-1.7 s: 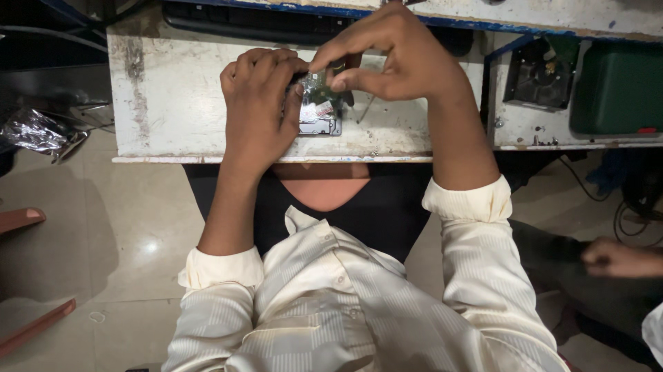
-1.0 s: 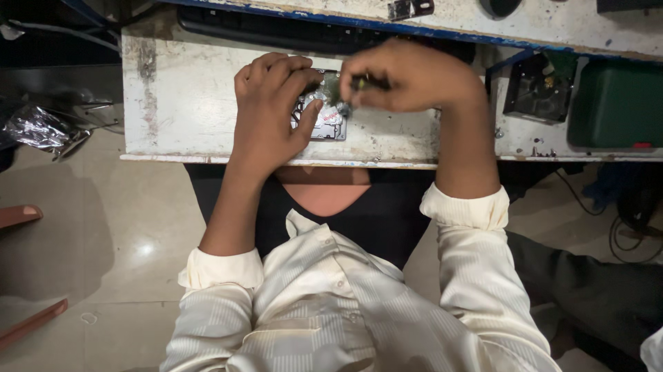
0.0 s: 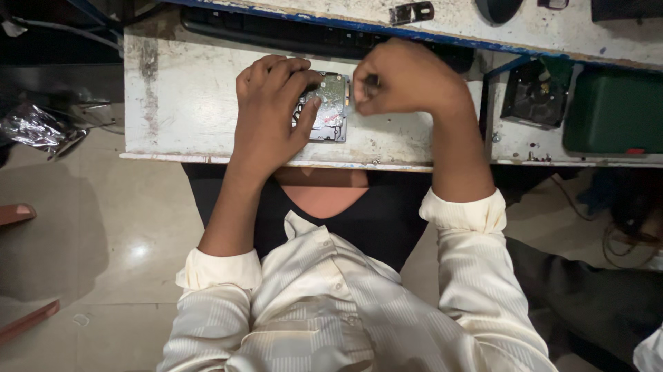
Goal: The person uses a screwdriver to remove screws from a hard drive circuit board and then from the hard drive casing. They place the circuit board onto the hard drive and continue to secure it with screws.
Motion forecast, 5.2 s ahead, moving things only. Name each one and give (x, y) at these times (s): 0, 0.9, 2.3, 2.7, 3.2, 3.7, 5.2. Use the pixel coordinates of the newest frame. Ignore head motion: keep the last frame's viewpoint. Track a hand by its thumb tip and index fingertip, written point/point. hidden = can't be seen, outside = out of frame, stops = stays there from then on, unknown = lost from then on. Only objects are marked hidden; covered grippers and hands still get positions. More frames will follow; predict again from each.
dark-handled precision screwdriver: (399, 79) (377, 69) (373, 65) (375, 66) (385, 47) (370, 42) (365, 43)
left hand: (319, 102)/(317, 80) (330, 112)/(328, 89) stops
right hand: (363, 112)/(362, 101) (345, 80)/(343, 71) (340, 75)/(347, 72) (336, 74)/(347, 73) (367, 62)/(378, 44) (377, 27)/(404, 23) (368, 33)/(394, 28)

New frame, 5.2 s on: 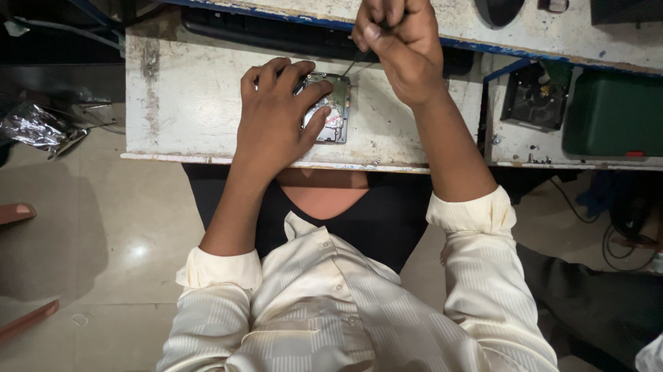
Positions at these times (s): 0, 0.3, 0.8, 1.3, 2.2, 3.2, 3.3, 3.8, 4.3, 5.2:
dark-handled precision screwdriver: (368, 44) (367, 39) (352, 39) (350, 42) (352, 33) (350, 37) stops
right hand: (371, 35)/(397, 30) (364, 54)/(371, 26) (336, 49)/(342, 6) (352, 41)/(342, 7) (343, 40)/outside (332, 49)/(343, 0) (334, 36)/outside (337, 39)/(344, 7) (354, 24)/outside (337, 36)/outside

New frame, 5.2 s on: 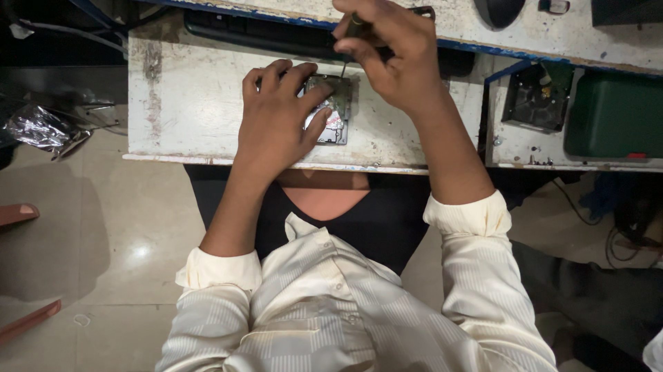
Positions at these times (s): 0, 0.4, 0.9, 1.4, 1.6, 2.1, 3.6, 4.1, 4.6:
dark-handled precision screwdriver: (350, 40) (351, 34) (354, 42) (357, 30) (357, 31) (357, 33) (357, 30) (363, 32) (365, 29)
right hand: (337, 38)/outside (351, 33)/(347, 0) (342, 48)/(343, 12) (349, 33)/(350, 6) (350, 32)/(352, 8) (349, 33)/outside (369, 10)/outside (346, 21)/outside (365, 7)/outside

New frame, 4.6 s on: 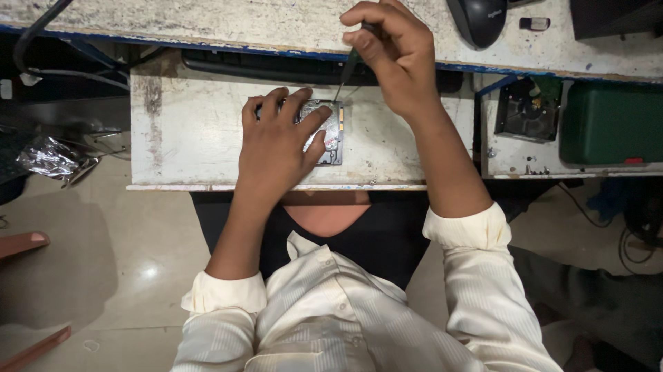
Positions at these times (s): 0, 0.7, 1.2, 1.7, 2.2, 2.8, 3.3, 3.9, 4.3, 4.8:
dark-handled precision screwdriver: (352, 58) (346, 69) (342, 75) (347, 74) (343, 64) (343, 70) (347, 63) (346, 67) (346, 60) (347, 67)
left hand: (323, 137)/(326, 113) (323, 133)/(324, 111) (323, 132)/(325, 113) (322, 132)/(324, 111) (322, 132)/(324, 111) (322, 133)/(324, 112) (322, 133)/(304, 92) (321, 134)/(304, 97) (323, 133)/(304, 95) (317, 130)/(303, 91)
right hand: (351, 38)/(347, 24) (340, 67)/(339, 31) (328, 76)/(324, 45) (340, 73)/(340, 41) (348, 51)/(337, 28) (338, 67)/(336, 43) (346, 60)/(344, 36) (344, 66)/(334, 42) (339, 56)/(339, 28) (351, 56)/(347, 41)

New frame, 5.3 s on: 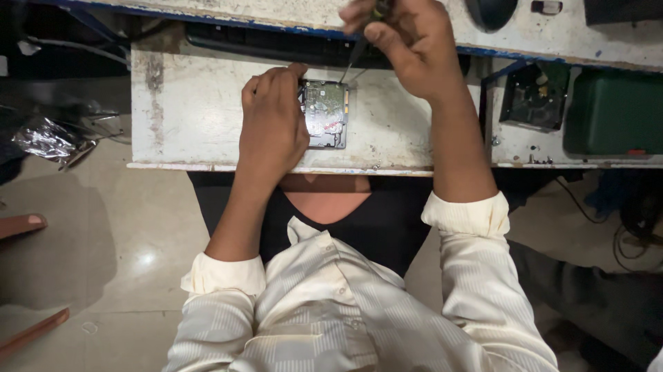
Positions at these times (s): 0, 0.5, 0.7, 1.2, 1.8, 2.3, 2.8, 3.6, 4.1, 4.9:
dark-handled precision screwdriver: (364, 39) (361, 51) (364, 51) (386, 87) (383, 93) (359, 114) (412, 34) (400, 24) (402, 37) (397, 30)
left hand: (296, 113)/(303, 70) (296, 112)/(301, 66) (298, 108)/(300, 59) (301, 107)/(303, 64) (299, 109)/(305, 67) (300, 109)/(305, 71) (368, 156)/(365, 146) (367, 151)/(365, 148) (303, 132)/(302, 123) (300, 131)/(306, 122)
right hand: (363, 31)/(359, 5) (357, 44)/(353, 32) (366, 33)/(355, 21) (371, 69)/(363, 70) (366, 78)/(359, 81) (343, 107)/(337, 111) (387, 25)/(384, 45) (380, 26)/(370, 26) (373, 29)/(377, 45) (369, 28)/(362, 28)

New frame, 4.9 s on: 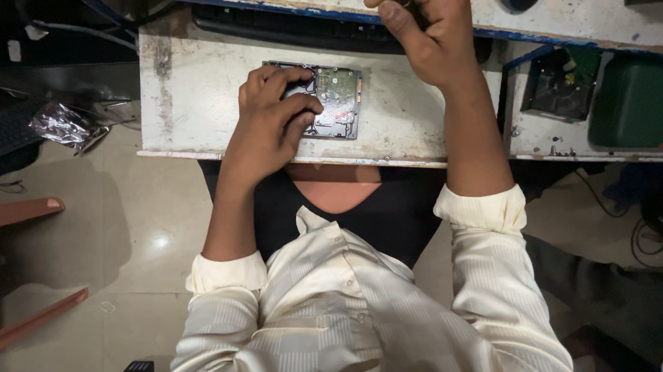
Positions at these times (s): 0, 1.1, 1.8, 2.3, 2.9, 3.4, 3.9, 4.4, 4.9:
dark-handled precision screwdriver: (414, 10) (416, 15) (418, 20) (365, 50) (340, 76) (338, 74) (321, 81) (315, 94) (313, 100)
left hand: (310, 119)/(316, 110) (315, 125)/(315, 115) (317, 123)/(314, 116) (304, 123)/(314, 111) (302, 125)/(314, 113) (303, 128)/(313, 116) (303, 130)/(313, 115) (297, 127)/(315, 100) (294, 123)/(314, 91)
right hand: (385, 8)/(376, 8) (389, 12)/(387, 19) (411, 14)/(398, 20) (349, 60)/(365, 24) (326, 82)/(336, 55) (324, 81)/(335, 53) (326, 90)/(308, 48) (317, 117)/(306, 81) (320, 110)/(307, 88)

